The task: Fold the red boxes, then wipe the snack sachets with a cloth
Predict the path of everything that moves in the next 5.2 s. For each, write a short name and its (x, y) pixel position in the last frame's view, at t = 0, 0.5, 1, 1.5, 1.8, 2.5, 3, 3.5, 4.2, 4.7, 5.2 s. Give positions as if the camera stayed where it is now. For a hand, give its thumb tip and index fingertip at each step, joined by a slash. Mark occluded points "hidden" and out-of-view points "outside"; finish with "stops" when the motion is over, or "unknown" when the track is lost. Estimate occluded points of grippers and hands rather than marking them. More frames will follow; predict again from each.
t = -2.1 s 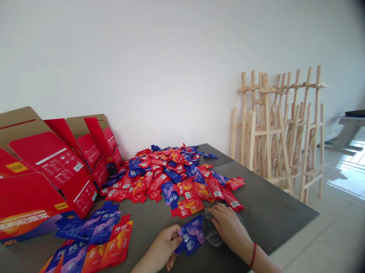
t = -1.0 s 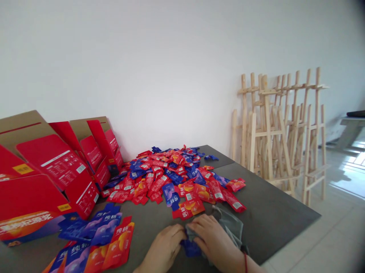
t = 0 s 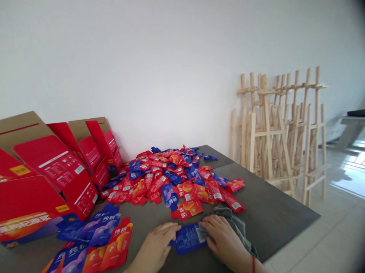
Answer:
grey cloth: (231, 226) (232, 226) (233, 225) (232, 225) (233, 225) (233, 226) (233, 228) (224, 226) (226, 227) (220, 231) (216, 220)
blue snack sachet: (189, 237) (124, 242) (107, 231) (87, 254) stops
red snack sachet: hidden hidden hidden hidden hidden (179, 219) (192, 220) (196, 234) (191, 232) (182, 231) (195, 221)
left hand: (166, 249)/(178, 242) (112, 231)/(117, 219) (129, 240)/(128, 223) (138, 201)/(133, 195) (148, 194)/(145, 190) (165, 222)/(169, 201) (185, 230)/(185, 234) (188, 243)/(189, 245) (185, 240)/(187, 242) (185, 240)/(192, 236) (178, 228)/(186, 229)
right hand: (209, 240)/(197, 228) (211, 234)/(200, 225) (211, 235)/(201, 224) (211, 234)/(201, 224) (211, 234)/(201, 225) (211, 234)/(201, 225) (208, 226)/(200, 216) (206, 220)/(198, 214) (206, 226)/(196, 216) (194, 244)/(179, 234) (216, 209)/(209, 200)

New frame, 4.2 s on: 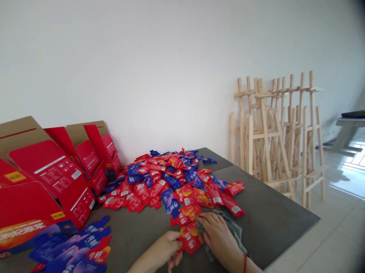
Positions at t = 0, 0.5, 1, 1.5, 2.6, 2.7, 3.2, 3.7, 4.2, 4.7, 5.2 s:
grey cloth: (226, 231) (220, 236) (217, 224) (223, 236) (234, 228) (234, 228) (235, 228) (234, 230) (236, 233) (225, 237) (224, 236)
red snack sachet: (190, 237) (182, 236) (194, 227) (187, 254) (111, 253) stops
red snack sachet: hidden hidden hidden (116, 202) (116, 202) (116, 202) (122, 203) (182, 221) (190, 230) (183, 237) (180, 236)
left hand: (184, 246)/(187, 248) (184, 246)/(192, 241) (177, 234)/(186, 234) (176, 247)/(181, 250) unknown
right hand: (207, 230)/(195, 220) (194, 250)/(179, 239) (215, 213)/(209, 203) (189, 251)/(182, 238) (215, 239)/(202, 228) (216, 239)/(202, 228) (215, 239)/(202, 228) (215, 238)/(202, 228) (213, 236)/(202, 226) (194, 237)/(186, 228) (193, 234)/(186, 223)

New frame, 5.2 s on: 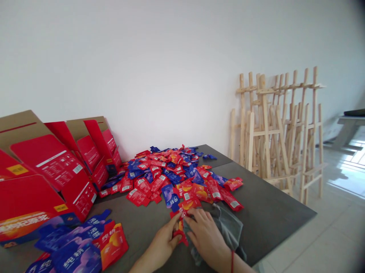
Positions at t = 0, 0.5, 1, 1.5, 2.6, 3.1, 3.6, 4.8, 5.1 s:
grey cloth: (222, 229) (222, 220) (223, 233) (229, 230) (231, 230) (231, 230) (227, 227) stops
red snack sachet: (180, 229) (191, 223) (186, 249) (190, 238) (124, 245) stops
red snack sachet: (189, 205) (189, 205) (189, 205) (189, 205) (189, 205) (194, 215) (188, 231) (186, 228) (187, 227)
left hand: (179, 238)/(183, 214) (175, 234)/(180, 211) (181, 246)/(181, 250) (175, 239)/(181, 242) (127, 217)/(129, 217) (185, 231)/(189, 218) (185, 227)/(185, 231) (180, 232)/(180, 230) (179, 232)/(180, 230)
right hand: (193, 227)/(186, 217) (212, 210)/(208, 206) (188, 245)/(182, 234) (207, 229)/(199, 219) (208, 233)/(198, 223) (209, 234)/(198, 224) (205, 221)/(198, 213) (206, 230)/(193, 219) (207, 228)/(197, 216)

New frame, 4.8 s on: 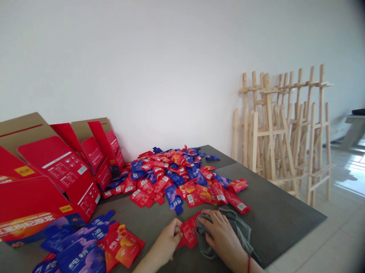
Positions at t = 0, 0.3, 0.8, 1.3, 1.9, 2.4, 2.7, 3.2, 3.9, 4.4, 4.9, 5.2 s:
grey cloth: (229, 231) (230, 231) (230, 230) (223, 230) (226, 228) (229, 228) (229, 227) (229, 227) (225, 222) (216, 208) (220, 235) (221, 234)
red snack sachet: (189, 231) (190, 229) (189, 225) (188, 232) (193, 234) (163, 226) (135, 225) stops
blue snack sachet: (174, 199) (174, 199) (174, 199) (174, 199) (174, 199) (174, 199) (174, 199) (181, 205) (169, 219) (196, 235) (182, 239) (187, 243)
left hand: (184, 234)/(183, 232) (182, 234)/(184, 232) (179, 225)/(179, 226) (184, 238)/(186, 245) (184, 242)/(187, 246) (152, 218)/(154, 223) (125, 210)/(125, 218) (186, 211)/(178, 196) (156, 240)/(167, 216) (176, 249)/(191, 222) (179, 237)/(182, 224) (179, 239)/(185, 230)
right hand: (210, 233)/(197, 221) (211, 230)/(200, 218) (212, 226)/(204, 217) (204, 224)/(196, 216) (211, 224)/(203, 219) (216, 223)/(207, 213) (215, 223)/(206, 213) (215, 223)/(206, 213) (208, 217)/(201, 212) (203, 203)/(196, 198) (196, 244)/(187, 228) (201, 244)/(191, 232)

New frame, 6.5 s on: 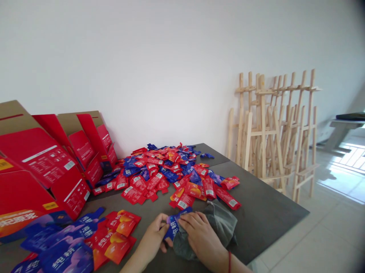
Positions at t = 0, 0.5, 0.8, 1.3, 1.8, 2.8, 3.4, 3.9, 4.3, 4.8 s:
grey cloth: (211, 229) (218, 223) (216, 223) (217, 224) (217, 223) (219, 221) (209, 226) (212, 216) (213, 224) (217, 220)
blue snack sachet: (175, 226) (169, 220) (129, 232) (128, 229) (120, 216) (123, 228) stops
red snack sachet: (177, 196) (177, 196) (177, 196) (177, 196) (177, 196) (181, 214) (172, 215) (180, 213) (181, 219) (186, 221)
left hand: (174, 221)/(170, 224) (159, 214)/(158, 216) (126, 217)/(126, 220) (141, 236)/(145, 222) (146, 220)/(146, 223) (169, 200)/(168, 204) (173, 209)/(173, 212) (173, 209)/(175, 206) (183, 231)/(180, 237) (181, 227)/(181, 233)
right hand: (192, 233)/(177, 222) (201, 221)/(189, 213) (202, 223)/(189, 214) (201, 223)/(189, 214) (200, 222)/(188, 215) (202, 216)/(192, 205) (176, 233)/(171, 220) (204, 205)/(197, 197) (188, 227)/(180, 221) (202, 214)/(192, 204)

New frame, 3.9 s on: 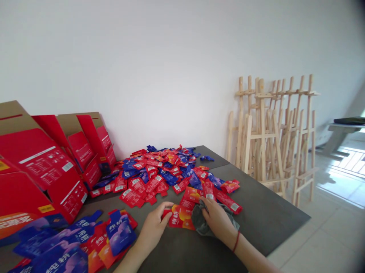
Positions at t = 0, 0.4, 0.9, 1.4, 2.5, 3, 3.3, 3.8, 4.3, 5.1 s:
grey cloth: (212, 220) (213, 229) (217, 225) (221, 226) (221, 226) (221, 228) (220, 226) (223, 223) (216, 232) (222, 230)
red snack sachet: (179, 217) (180, 224) (185, 226) (187, 225) (114, 244) stops
red snack sachet: (131, 198) (131, 198) (131, 198) (131, 198) hidden (156, 204) (171, 208) (183, 229) (182, 235) (181, 235)
left hand: (172, 213)/(174, 210) (182, 236)/(179, 242) (181, 231)/(180, 238) (179, 234)/(180, 240) unknown
right hand: (204, 209)/(197, 200) (187, 232)/(179, 225) (202, 218)/(191, 207) (205, 226)/(191, 217) (205, 225)/(192, 217) (204, 225)/(193, 219) (204, 224)/(192, 217) (207, 220)/(196, 208) (197, 231)/(186, 221) (204, 229)/(192, 219)

